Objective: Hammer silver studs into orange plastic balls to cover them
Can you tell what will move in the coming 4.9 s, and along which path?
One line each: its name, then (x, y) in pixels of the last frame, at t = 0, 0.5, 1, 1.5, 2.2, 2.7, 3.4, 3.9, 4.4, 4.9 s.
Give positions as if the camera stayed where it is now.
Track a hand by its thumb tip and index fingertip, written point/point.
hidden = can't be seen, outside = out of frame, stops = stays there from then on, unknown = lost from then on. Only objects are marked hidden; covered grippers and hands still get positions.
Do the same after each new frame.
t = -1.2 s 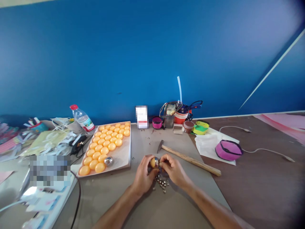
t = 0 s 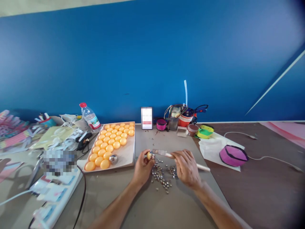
wooden-handled hammer: (182, 160) (183, 160) (180, 160) (189, 157) (191, 161) stops
left hand: (155, 160)/(151, 152) (155, 159)/(150, 152) (152, 156)/(149, 151) (151, 155)/(149, 149) (150, 157)/(150, 147) (151, 157)/(152, 150) (155, 160)/(152, 151) (154, 159)/(153, 150) (156, 162)/(154, 151) (157, 165)/(156, 153)
right hand: (177, 159)/(170, 154) (176, 160)/(170, 155) (176, 161)/(170, 155) (180, 153)/(175, 149) (178, 154)/(174, 153) (165, 169)/(162, 163) (163, 173)/(160, 169) (166, 166)/(164, 169) (168, 163)/(167, 164) (166, 161)/(165, 160)

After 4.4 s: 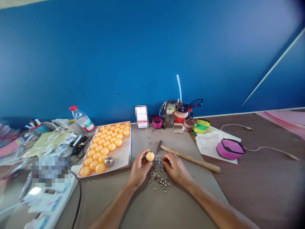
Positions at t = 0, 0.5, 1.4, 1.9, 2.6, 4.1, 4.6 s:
orange ball partly covered with studs: (150, 156) (151, 158) (155, 162) (156, 162) (152, 159) stops
silver stud: (162, 160) (159, 160) (158, 162) (158, 162) (154, 158) stops
left hand: (152, 162)/(150, 151) (154, 165)/(152, 153) (153, 167)/(156, 156) (154, 168)/(157, 156) (152, 164)/(151, 153) stops

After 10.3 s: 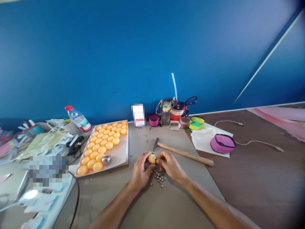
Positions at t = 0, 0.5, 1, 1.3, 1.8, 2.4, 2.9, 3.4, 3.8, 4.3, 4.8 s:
orange ball partly covered with studs: (152, 158) (151, 156) (150, 155) (150, 156) (150, 156) (151, 158) (152, 159) (153, 159) (148, 154) stops
left hand: (153, 164)/(152, 153) (153, 162)/(151, 152) (151, 160)/(149, 151) (152, 161)/(149, 151) (148, 160)/(147, 147) (154, 163)/(152, 153) (154, 164)/(153, 154) (155, 165)/(154, 155) (149, 158)/(147, 150) stops
right hand: (157, 160)/(158, 162) (162, 156)/(160, 157) (163, 159)/(162, 162) (166, 161)/(166, 161) (160, 156)/(160, 157) (157, 158)/(157, 159) (156, 160)/(158, 161) (157, 159)/(159, 159) (162, 161)/(160, 159) (164, 158)/(162, 161) (159, 156)/(159, 159)

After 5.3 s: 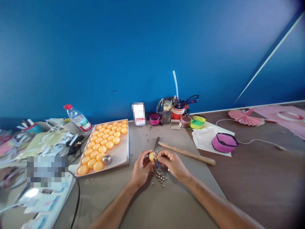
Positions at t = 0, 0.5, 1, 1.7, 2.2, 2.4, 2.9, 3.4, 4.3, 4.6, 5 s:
silver stud: hidden hidden hidden hidden hidden hidden hidden hidden hidden (164, 148) (158, 157)
right hand: (158, 158)/(158, 159) (158, 158)/(159, 161) (157, 159)/(158, 161) (163, 153)/(162, 153) (165, 160)/(163, 162) (160, 163)/(158, 160) (163, 156)/(158, 155) (166, 153)/(161, 153) (163, 153)/(160, 154) (163, 150)/(164, 151) (160, 156)/(160, 157)

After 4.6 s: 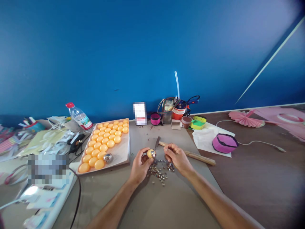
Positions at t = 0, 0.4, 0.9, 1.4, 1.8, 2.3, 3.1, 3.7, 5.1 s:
orange ball partly covered with studs: (151, 154) (153, 155) (154, 157) (155, 158) (156, 160) (156, 161) (148, 153) (148, 153) (140, 151)
wooden-handled hammer: (185, 153) (185, 153) (185, 153) (185, 153) (185, 153) (185, 153) (185, 152) (185, 152) (171, 154)
silver stud: (165, 148) (159, 156) (159, 158) (159, 159) (161, 160) (161, 161) hidden hidden hidden
left hand: (153, 158)/(150, 150) (156, 160)/(153, 152) (156, 162)/(154, 153) (155, 164)/(156, 154) (156, 165)/(157, 155) (155, 165)/(158, 156) (149, 155)/(148, 148) (146, 152)/(148, 148) (135, 147)/(141, 144)
right hand: (164, 149)/(165, 150) (160, 155)/(160, 156) (160, 157)/(160, 160) (160, 159)/(161, 161) (160, 161)/(162, 162) (160, 160)/(162, 161) (175, 149)/(174, 146) (174, 149)/(174, 147) (167, 154)/(163, 153)

